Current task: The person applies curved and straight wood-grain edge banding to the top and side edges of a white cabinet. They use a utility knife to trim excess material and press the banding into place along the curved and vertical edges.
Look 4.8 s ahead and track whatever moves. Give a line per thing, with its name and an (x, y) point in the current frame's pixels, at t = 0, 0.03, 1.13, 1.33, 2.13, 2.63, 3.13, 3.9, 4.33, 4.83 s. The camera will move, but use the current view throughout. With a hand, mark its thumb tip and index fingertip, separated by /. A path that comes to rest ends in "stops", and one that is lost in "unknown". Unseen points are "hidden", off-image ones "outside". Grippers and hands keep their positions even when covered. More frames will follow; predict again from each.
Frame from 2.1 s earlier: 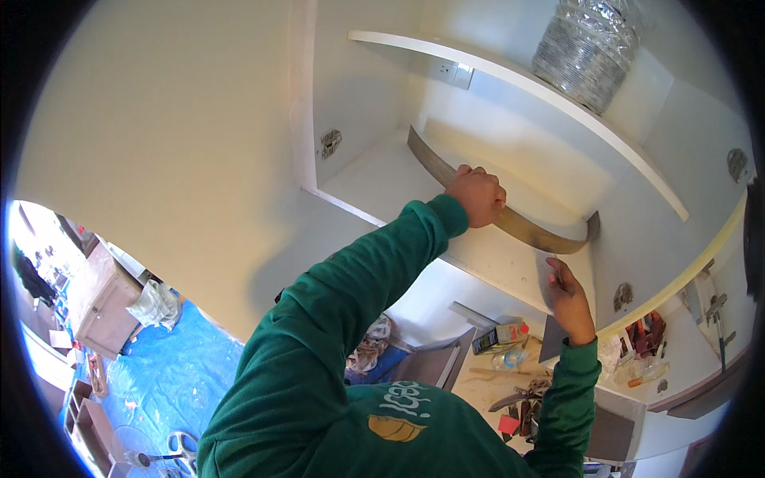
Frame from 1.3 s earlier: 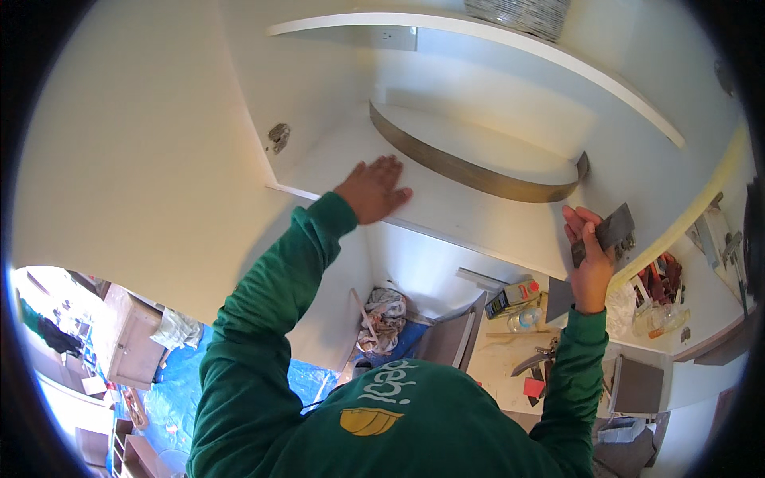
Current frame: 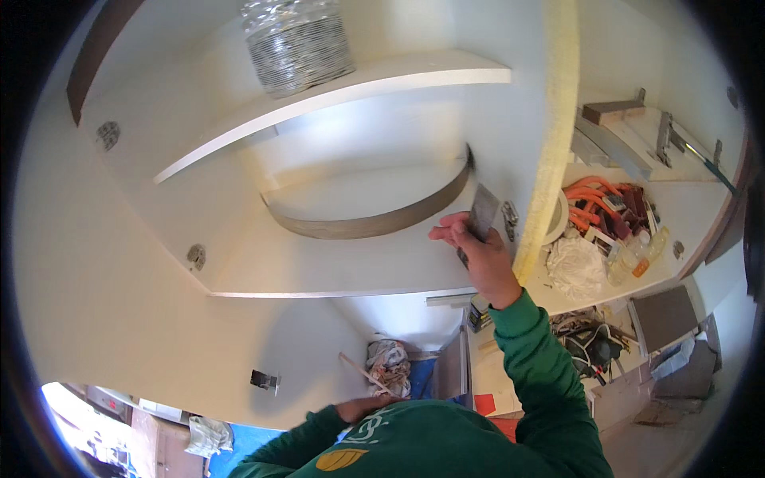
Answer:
wood-grain edge banding strip: (372, 226) (372, 226) (383, 205) (389, 202) (347, 230) stops
flat metal trimming blade: (479, 221) (477, 222) (472, 213) (473, 213) (488, 219) (479, 217) (473, 225) (488, 224) (464, 128) outside
left hand: (388, 404)/(404, 402) (386, 400)/(405, 398) (399, 186)/(395, 188) (398, 190)/(395, 190) (395, 221)/(394, 218) (397, 396)/(406, 385) (151, 136)/(143, 129) (113, 47)/(104, 49) (209, 202)/(204, 195) (246, 244)/(244, 235)
right hand: (460, 224)/(447, 230) (456, 224)/(444, 230) (451, 219)/(442, 223) (452, 220)/(442, 223) (466, 213)/(457, 216) (450, 227)/(460, 229) (453, 225)/(458, 239) (472, 224)/(473, 228) (448, 132)/(453, 138) outside

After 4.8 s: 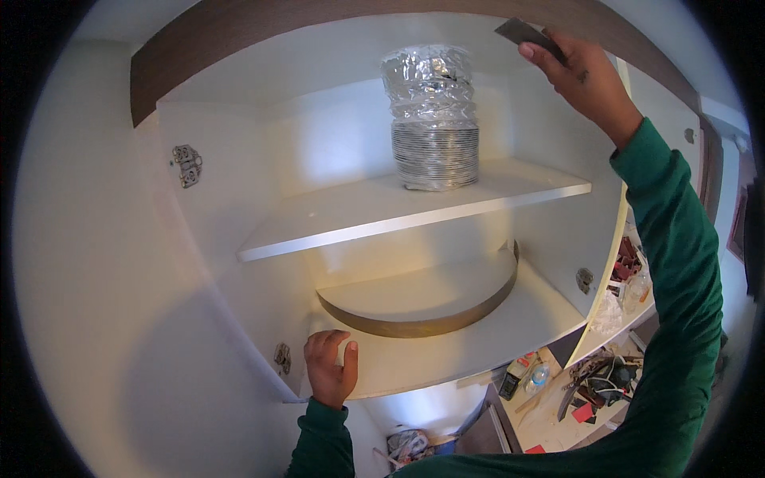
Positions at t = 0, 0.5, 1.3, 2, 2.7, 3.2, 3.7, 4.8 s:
flat metal trimming blade: (530, 39) (536, 31) (551, 35) (553, 35) (562, 40) (556, 36) (549, 35) (539, 31)
left hand: (352, 346)/(347, 337) (367, 358)/(355, 347) (367, 360)/(359, 352) stops
right hand: (526, 49)/(537, 47) (529, 36)/(554, 47) (545, 41)/(563, 42) (549, 38)/(562, 49) (558, 45)/(572, 54) (552, 41)/(565, 49) (543, 39)/(554, 40) (533, 38)/(552, 43)

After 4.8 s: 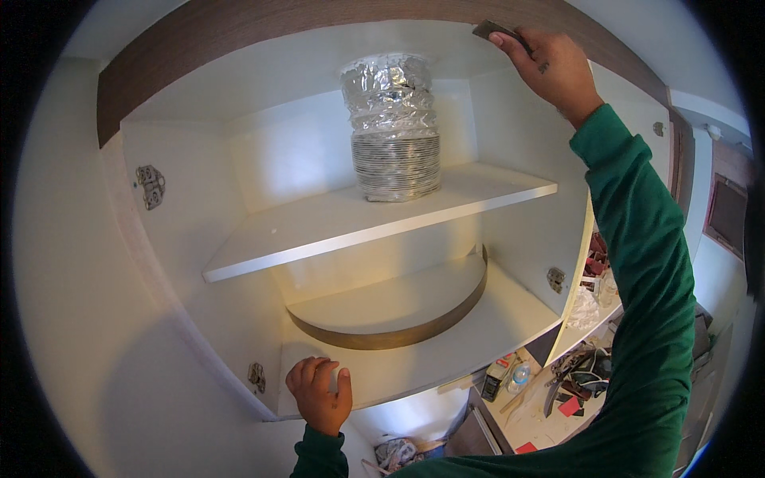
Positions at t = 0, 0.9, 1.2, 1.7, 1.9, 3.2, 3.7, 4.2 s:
flat metal trimming blade: (501, 35) (491, 32) (490, 31) (504, 31) (513, 37) (516, 53) (503, 40) (486, 31)
left hand: (344, 375)/(335, 368) (343, 374)/(336, 368) (343, 374)/(336, 366) (346, 374)/(338, 367) (345, 374)/(336, 367) (329, 371)/(328, 368) (501, 150)/(491, 149) (503, 24)/(515, 42)
right hand: (494, 41)/(515, 46) (490, 39)/(509, 47) (487, 38)/(507, 44) (499, 38)/(524, 50) (510, 43)/(530, 55) (523, 64)/(527, 65) (515, 49)/(519, 51) (514, 44)/(505, 39)

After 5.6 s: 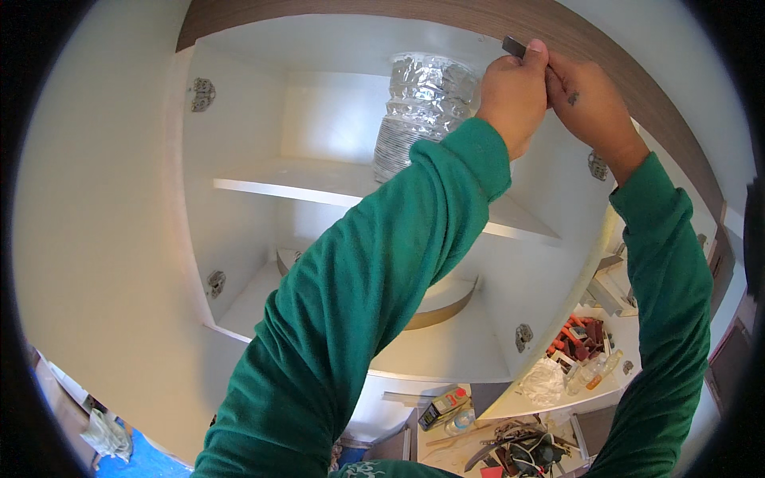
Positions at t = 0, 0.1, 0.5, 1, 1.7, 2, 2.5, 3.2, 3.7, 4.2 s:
flat metal trimming blade: (519, 50) (495, 41) (519, 49) (517, 50) (493, 41) (496, 41) (439, 30) (575, 87) (522, 56) (523, 56)
left hand: (529, 44)/(543, 67) (513, 35)/(534, 59) (534, 45)/(551, 75) (530, 44)/(547, 69) (508, 39)/(520, 60) (505, 33)/(528, 56) (451, 21)/(481, 39) (462, 22)/(465, 48) (459, 34)/(453, 58) (489, 52)/(489, 77)
right hand: (542, 71)/(536, 74) (525, 64)/(524, 66) (550, 80)/(542, 72) (551, 78)/(539, 71) (517, 71)/(512, 66) (518, 71)/(511, 64) (479, 58)/(479, 51) (581, 102)/(596, 119) (535, 76)/(551, 85) (532, 72)/(549, 83)

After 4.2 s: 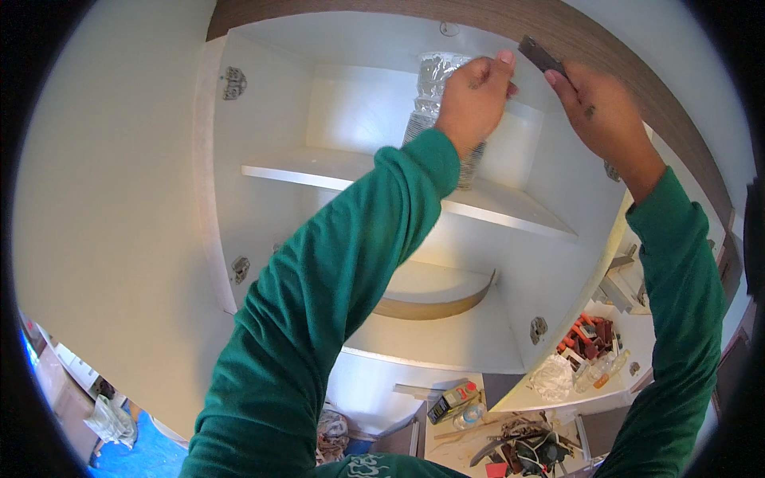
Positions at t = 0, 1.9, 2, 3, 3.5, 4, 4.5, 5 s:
flat metal trimming blade: (545, 61) (499, 47) (495, 44) (449, 29) (567, 147) (551, 168) stops
left hand: (514, 57)/(512, 79) (499, 35)/(527, 56) (499, 36)/(524, 57) (465, 36)/(489, 44) (552, 111)/(511, 62) (518, 60)/(507, 35) (532, 43)/(525, 28) (597, 120)/(595, 114)
right hand: (553, 77)/(568, 87) (513, 62)/(507, 57) (511, 62)/(506, 57) (481, 47)/(483, 44) (567, 159)/(575, 177) (544, 180)/(546, 186) stops

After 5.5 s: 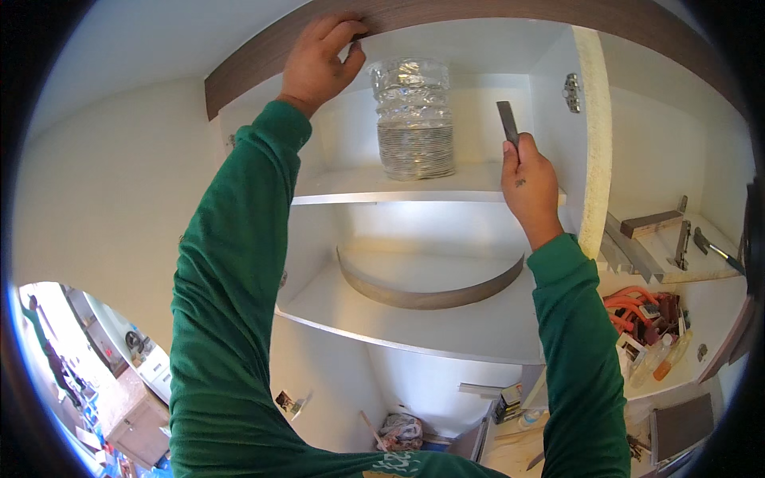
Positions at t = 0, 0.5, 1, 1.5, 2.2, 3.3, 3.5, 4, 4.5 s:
flat metal trimming blade: (509, 125) (503, 126) (502, 126) (503, 126) (508, 129) (418, 406) (486, 436) (480, 451) (473, 448)
left hand: (361, 45)/(364, 30) (434, 26)/(433, 20) (510, 19)/(506, 16) (534, 22)/(534, 18) (449, 118)/(448, 114) (411, 431)/(413, 442) (409, 435)/(406, 442) (420, 436)/(416, 444) (419, 435)/(408, 448)
right hand: (508, 146)/(516, 150) (505, 148)/(514, 153) (505, 150)/(513, 154) (505, 149)/(514, 155) (508, 150)/(517, 154) (426, 416)/(430, 417) (477, 445)/(471, 445) (470, 452)/(469, 452) (464, 450)/(461, 454)

